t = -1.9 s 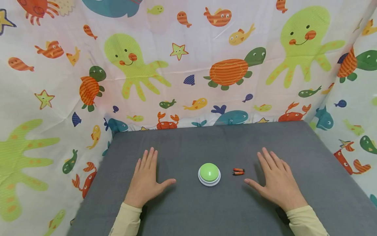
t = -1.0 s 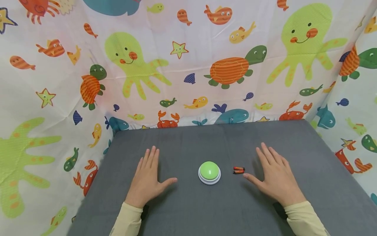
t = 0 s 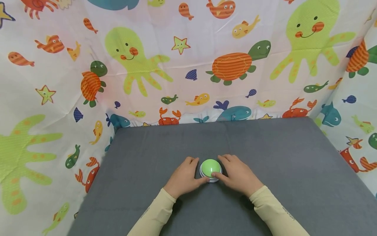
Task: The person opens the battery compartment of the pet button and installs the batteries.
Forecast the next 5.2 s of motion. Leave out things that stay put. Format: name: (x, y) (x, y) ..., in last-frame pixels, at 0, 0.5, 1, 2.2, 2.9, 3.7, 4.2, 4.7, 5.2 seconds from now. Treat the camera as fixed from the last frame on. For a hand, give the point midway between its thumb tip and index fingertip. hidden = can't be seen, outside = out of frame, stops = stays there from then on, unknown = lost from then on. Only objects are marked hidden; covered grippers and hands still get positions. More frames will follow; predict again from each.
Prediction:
green and white pet button: (210, 170) (210, 171) (210, 170) (211, 178) stops
white battery cover: hidden hidden hidden (212, 181) (210, 179) (208, 180) (209, 179) (258, 175) (259, 175)
left hand: (205, 167) (209, 171) (208, 169) (212, 184) (213, 176) stops
right hand: (216, 165) (214, 168) (214, 167) (213, 185) (212, 181) (212, 181) (213, 182) (255, 177) (244, 167)

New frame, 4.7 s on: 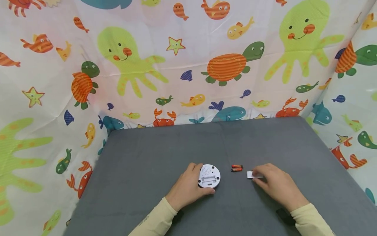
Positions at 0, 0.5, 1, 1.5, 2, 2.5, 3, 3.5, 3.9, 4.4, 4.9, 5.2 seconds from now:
red and black battery: (237, 167) (237, 167) (236, 166) (213, 174) (206, 177) stops
red and black battery: (237, 170) (237, 170) (237, 170) (237, 170) (237, 170) (237, 170) (237, 170) (237, 170) (236, 170) (235, 171) (228, 170) (217, 169)
right hand: (252, 177) (240, 167) (236, 166) (215, 174) (209, 177) (212, 176) (211, 175) (210, 170) (216, 167) (235, 168) (228, 168) (216, 169)

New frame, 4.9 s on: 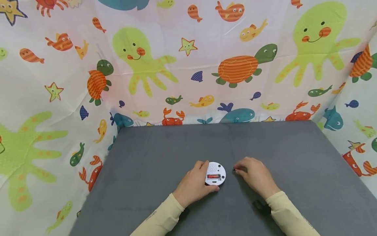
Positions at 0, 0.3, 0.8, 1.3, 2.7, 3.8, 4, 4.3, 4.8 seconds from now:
red and black battery: (237, 170) (226, 168) (214, 177) stops
white battery cover: (264, 178) (264, 178) (264, 178) (264, 178) (264, 178) (264, 178) (264, 178) (264, 178) (245, 174)
right hand: (236, 169) (224, 169) (212, 177) (210, 180) (213, 175) (245, 174) (256, 176) (263, 181) (245, 177)

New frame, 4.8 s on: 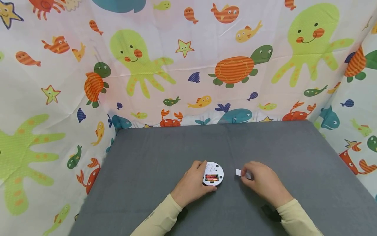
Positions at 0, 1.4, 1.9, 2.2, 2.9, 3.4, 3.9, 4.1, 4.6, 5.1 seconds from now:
white battery cover: (243, 174) (213, 177) (211, 177) (211, 178) (212, 177) (213, 177) (213, 174) (214, 171) hidden hidden
right hand: (243, 177) (212, 182) (214, 177) (214, 177) (214, 175) (218, 171) (221, 167) (221, 165) (220, 165) (218, 166)

